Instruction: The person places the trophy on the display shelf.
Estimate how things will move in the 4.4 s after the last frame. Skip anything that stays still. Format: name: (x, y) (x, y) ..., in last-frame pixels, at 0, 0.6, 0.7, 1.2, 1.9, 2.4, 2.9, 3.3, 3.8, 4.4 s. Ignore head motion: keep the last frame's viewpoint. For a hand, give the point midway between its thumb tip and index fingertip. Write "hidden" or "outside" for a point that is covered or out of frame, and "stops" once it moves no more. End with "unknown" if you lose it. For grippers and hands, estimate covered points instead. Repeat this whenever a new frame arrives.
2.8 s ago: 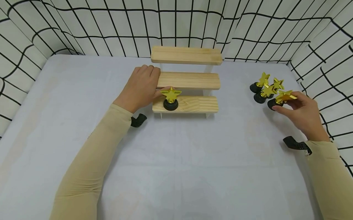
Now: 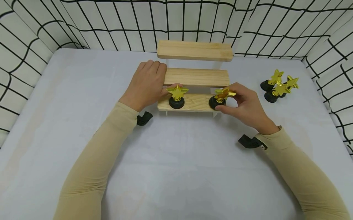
gold star trophy with black base: (220, 98) (215, 98) stops
right hand: (212, 103) (208, 102) (207, 101) (206, 101) (206, 100) (210, 98) (229, 95) (260, 84) (289, 75) (295, 79)

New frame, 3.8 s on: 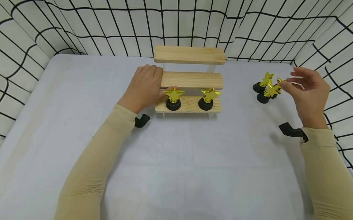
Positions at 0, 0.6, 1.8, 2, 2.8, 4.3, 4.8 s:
gold star trophy with black base: (277, 87) (277, 87) (279, 87) (279, 87) (280, 87) (283, 87) (289, 85)
right hand: (278, 77) (283, 81) (270, 86) (268, 86) (269, 87) (274, 86) (278, 84)

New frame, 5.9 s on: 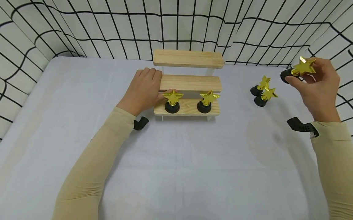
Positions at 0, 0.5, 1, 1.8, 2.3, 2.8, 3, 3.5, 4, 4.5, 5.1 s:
gold star trophy with black base: (297, 71) (285, 66) (270, 64) (242, 67) (225, 70) (212, 72) (206, 72) (195, 72) (186, 74) (178, 76) (173, 75)
right hand: (286, 69) (276, 64) (260, 63) (233, 69) (217, 72) (203, 73) (197, 74) (186, 73) (176, 75) (168, 78) (165, 77)

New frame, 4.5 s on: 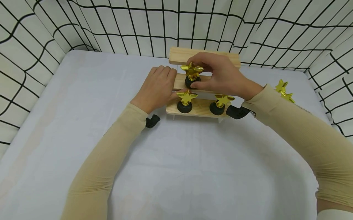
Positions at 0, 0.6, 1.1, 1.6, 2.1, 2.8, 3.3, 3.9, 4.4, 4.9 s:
right hand: (184, 77) (180, 76) (180, 73) (179, 72) (194, 66) (246, 46) (282, 48) (299, 61) (295, 79) (285, 90)

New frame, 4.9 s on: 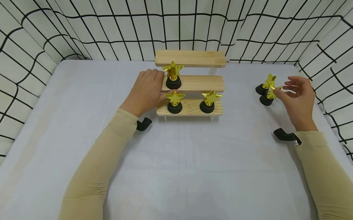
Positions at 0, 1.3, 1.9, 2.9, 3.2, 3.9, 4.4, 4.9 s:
right hand: (273, 84) (264, 94) (262, 95) (261, 96) stops

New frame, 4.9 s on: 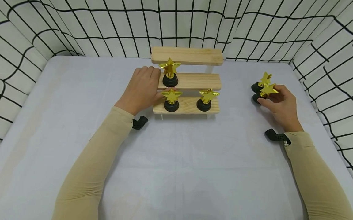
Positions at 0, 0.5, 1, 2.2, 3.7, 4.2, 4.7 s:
gold star trophy with black base: (264, 94) (262, 93) (262, 90) (249, 81) (224, 76) (216, 76) (211, 75)
right hand: (255, 94) (253, 93) (253, 91) (240, 84) (216, 80) (208, 78) (205, 76)

